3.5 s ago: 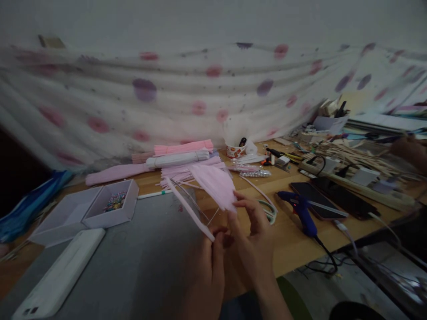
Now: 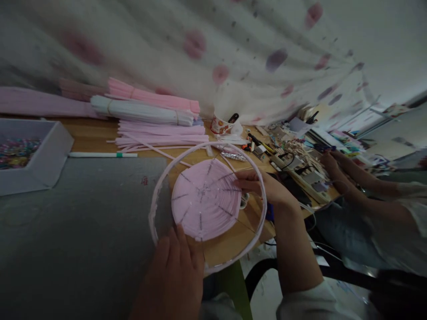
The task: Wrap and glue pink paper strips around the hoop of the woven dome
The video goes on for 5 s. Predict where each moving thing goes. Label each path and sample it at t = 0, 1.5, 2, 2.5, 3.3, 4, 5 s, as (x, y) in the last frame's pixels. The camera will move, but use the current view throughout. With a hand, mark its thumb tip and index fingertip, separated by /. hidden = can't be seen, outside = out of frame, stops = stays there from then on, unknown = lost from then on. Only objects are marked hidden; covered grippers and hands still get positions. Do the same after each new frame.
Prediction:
pink woven dome with hoop: (207, 201) (208, 199) (207, 198) (208, 201) (206, 195) (203, 217) (205, 232)
left hand: (184, 257)/(191, 239) (195, 254)/(193, 238) (195, 255)/(198, 240) (198, 250)/(201, 243) (211, 254)/(220, 239) (185, 179)/(178, 169) (181, 181)/(172, 186)

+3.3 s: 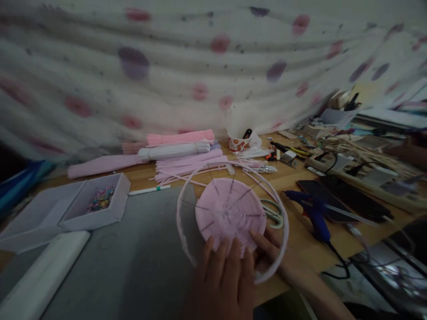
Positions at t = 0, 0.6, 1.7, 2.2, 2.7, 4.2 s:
pink woven dome with hoop: (230, 216) (229, 240) (232, 255) (232, 258) (233, 260) (229, 254)
left hand: (243, 281)/(250, 263) (206, 203)/(200, 195) (203, 206)/(196, 211) (201, 206)/(196, 209) (200, 211)/(196, 210) (194, 210)/(200, 211)
right hand: (246, 231)/(235, 221) (250, 242)/(237, 240) (259, 262)/(247, 264) (257, 264)/(242, 259) (259, 262)/(246, 265) (253, 256)/(242, 248)

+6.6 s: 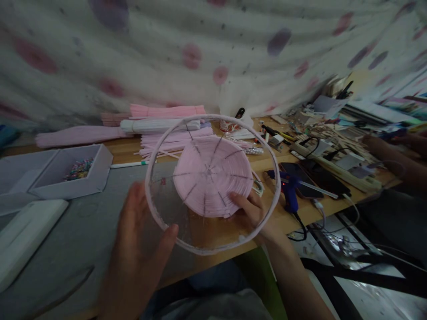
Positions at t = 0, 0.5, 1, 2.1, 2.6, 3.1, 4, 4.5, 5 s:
pink woven dome with hoop: (213, 178) (219, 173) (210, 176) (198, 191) (227, 178) (260, 163) (254, 174) (245, 170) (221, 177)
left hand: (172, 221)/(139, 185) (181, 242)/(170, 254) (208, 225)/(199, 208) unknown
right hand: (230, 193)/(229, 194) (223, 200)/(227, 182) (219, 207)/(223, 183) (218, 206)/(215, 194) unknown

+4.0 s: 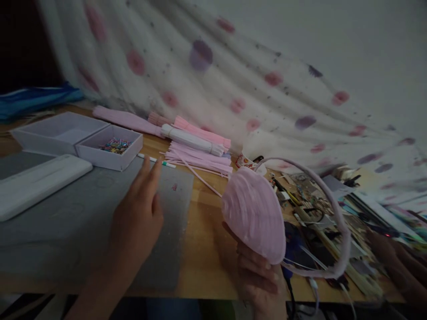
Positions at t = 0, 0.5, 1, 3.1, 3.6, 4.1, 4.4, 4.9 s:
pink woven dome with hoop: (264, 216) (257, 209) (232, 206) (200, 202) (222, 198) (227, 199) stops
left hand: (156, 191)/(165, 162) (161, 198)/(164, 171) (182, 243)/(194, 213) (178, 220)/(190, 213) (227, 228)/(233, 225) unknown
right hand: (257, 243)/(259, 249) (250, 242)/(249, 236) (237, 232)/(242, 216) (270, 234)/(274, 242) (228, 245)/(262, 224) (242, 237)/(250, 211) (234, 239)/(241, 213) (230, 239)/(238, 212)

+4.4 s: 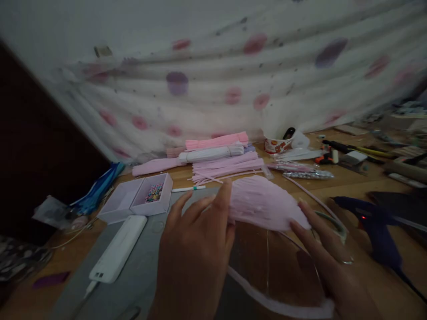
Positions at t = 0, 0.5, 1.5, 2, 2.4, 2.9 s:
pink woven dome with hoop: (264, 215) (259, 216) (258, 224) stops
left hand: (229, 219)/(235, 181) (224, 224)/(226, 176) (231, 236)/(243, 234) (230, 236)/(236, 253) (234, 231)/(236, 251) (231, 235)/(225, 217)
right hand: (297, 256)/(287, 225) (292, 258)/(280, 227) (294, 270)/(282, 238) (297, 274)/(281, 240) (293, 272)/(278, 238) (284, 270)/(275, 240)

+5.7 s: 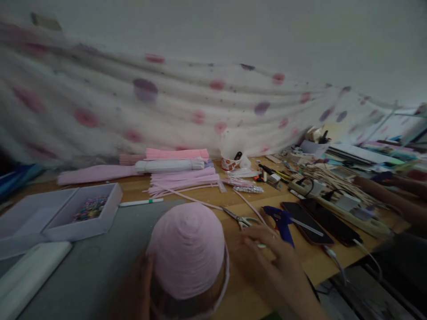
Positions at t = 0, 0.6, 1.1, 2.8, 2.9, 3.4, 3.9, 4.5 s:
pink woven dome with hoop: (187, 252) (185, 243) (181, 239) hidden (181, 231) (179, 230) (169, 224) (171, 227)
single pink strip: (193, 200) (189, 193) hidden (196, 262) (200, 255) (192, 252) (181, 236) (178, 244)
left hand: (154, 287)/(150, 256) (147, 283)/(134, 262) (146, 307)/(127, 272) unknown
right hand: (248, 239)/(239, 237) (174, 187)/(175, 183) (213, 222)/(225, 230) (232, 242)/(226, 241) (234, 237)/(228, 235) (223, 246)/(213, 247) (216, 220)/(207, 218) (207, 217)/(203, 213)

